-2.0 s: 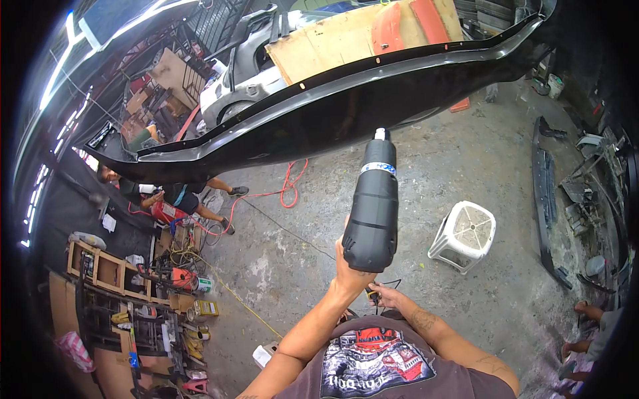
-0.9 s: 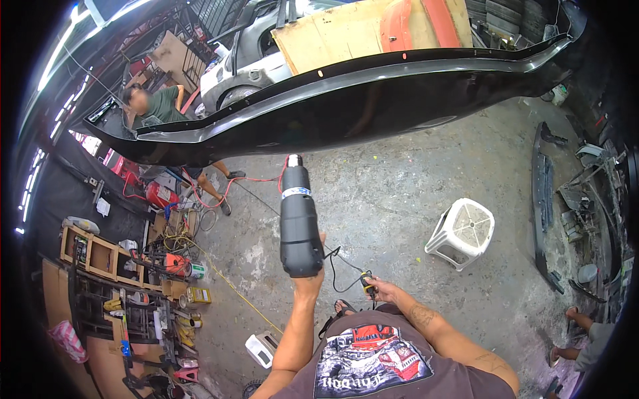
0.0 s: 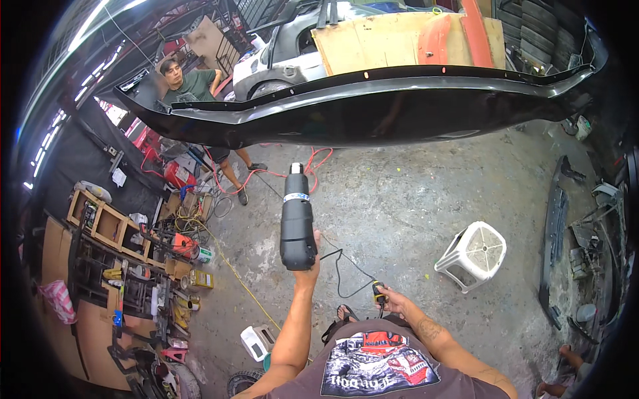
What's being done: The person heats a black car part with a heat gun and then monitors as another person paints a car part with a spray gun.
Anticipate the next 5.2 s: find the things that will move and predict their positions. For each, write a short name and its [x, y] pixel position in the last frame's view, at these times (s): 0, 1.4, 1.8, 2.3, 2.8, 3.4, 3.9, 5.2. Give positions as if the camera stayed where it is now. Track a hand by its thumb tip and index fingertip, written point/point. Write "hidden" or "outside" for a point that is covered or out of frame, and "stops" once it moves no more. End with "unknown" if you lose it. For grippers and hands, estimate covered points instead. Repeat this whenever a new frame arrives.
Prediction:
black heat gun: [297, 220] [421, 223] [460, 222] [435, 213] [456, 215] [363, 218] [373, 213] [534, 176]
yellow and black extension cord socket: [379, 293] [379, 294] [382, 296] [381, 294] [384, 295] [372, 300] [364, 302] [379, 292]
left hand: [318, 236]/[313, 228] [419, 252]/[422, 242] [454, 244]/[457, 232] [431, 244]/[426, 213] [450, 242]/[451, 216] [361, 244]/[349, 220] [369, 238]/[361, 217] [523, 196]/[529, 174]
right hand: [378, 288]/[378, 287] [378, 283]/[376, 282] [380, 284]/[379, 282] [380, 283]/[379, 284] [382, 285]/[380, 285] [372, 294]/[372, 293] [364, 300]/[368, 296] [380, 289]/[375, 288]

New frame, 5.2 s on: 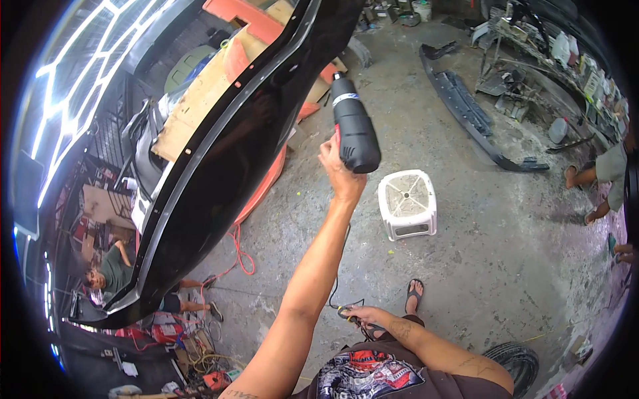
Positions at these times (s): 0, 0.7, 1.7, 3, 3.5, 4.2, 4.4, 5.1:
black heat gun: [352, 126] [290, 264] [233, 308] [223, 325] [234, 296] [234, 311] [224, 327] [197, 341]
yellow and black extension cord socket: [346, 313] [362, 320] [350, 323] [328, 300] [342, 286] [338, 301] [339, 310] [336, 325]
left hand: [360, 154]/[343, 131] [300, 280]/[279, 268] [249, 317]/[230, 314] [235, 331]/[232, 328] [242, 298]/[246, 290] [242, 316]/[250, 307] [232, 330]/[239, 321] [203, 342]/[207, 334]
right hand: [342, 313]/[342, 311] [355, 321]/[358, 315] [344, 322]/[349, 318] [323, 297]/[326, 296] [335, 282]/[337, 281] [331, 295]/[332, 295] [333, 305]/[336, 304] [333, 322]/[335, 319]

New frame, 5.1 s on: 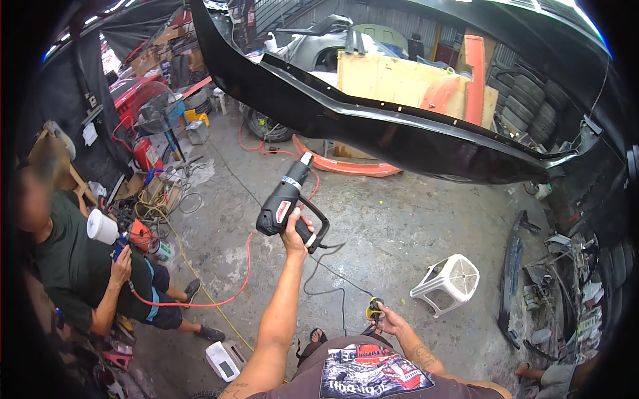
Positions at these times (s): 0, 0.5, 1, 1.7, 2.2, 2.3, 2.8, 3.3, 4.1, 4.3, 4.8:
black heat gun: [283, 199] [289, 195] [343, 198] [218, 172] [258, 182] [264, 184] [254, 170] [232, 167] [326, 195] [349, 198] [336, 202]
left hand: [296, 209]/[301, 207] [301, 206]/[306, 207] [355, 213]/[357, 213] [239, 184]/[237, 178] [270, 203]/[269, 192] [276, 204]/[274, 193] [260, 192]/[257, 184] [242, 187]/[241, 174] [324, 218]/[321, 210] [350, 233]/[341, 219] [333, 237]/[323, 226]

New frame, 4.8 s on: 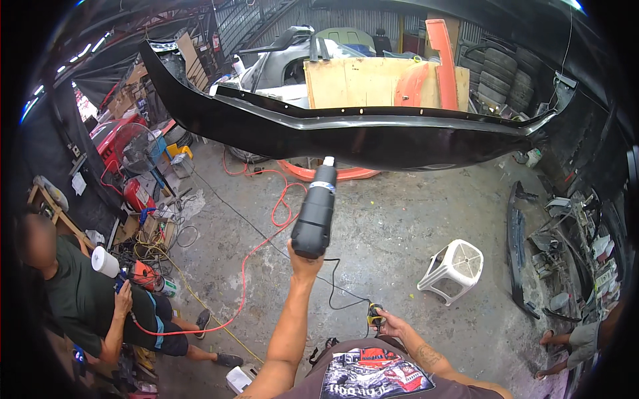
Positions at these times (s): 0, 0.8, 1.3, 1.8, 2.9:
black heat gun: [316, 212] [344, 218] [382, 230] [261, 233] [253, 237]
yellow and black extension cord socket: [374, 315] [381, 312] [382, 304] [371, 281] [318, 239]
left hand: [319, 247]/[306, 238] [353, 251]/[345, 243] [385, 256]/[384, 252] [284, 255]/[279, 252] [253, 255]/[259, 251]
right hand: [378, 310]/[374, 311] [381, 306]/[378, 309] [382, 299]/[379, 302] [372, 275]/[369, 278] [321, 232]/[321, 234]

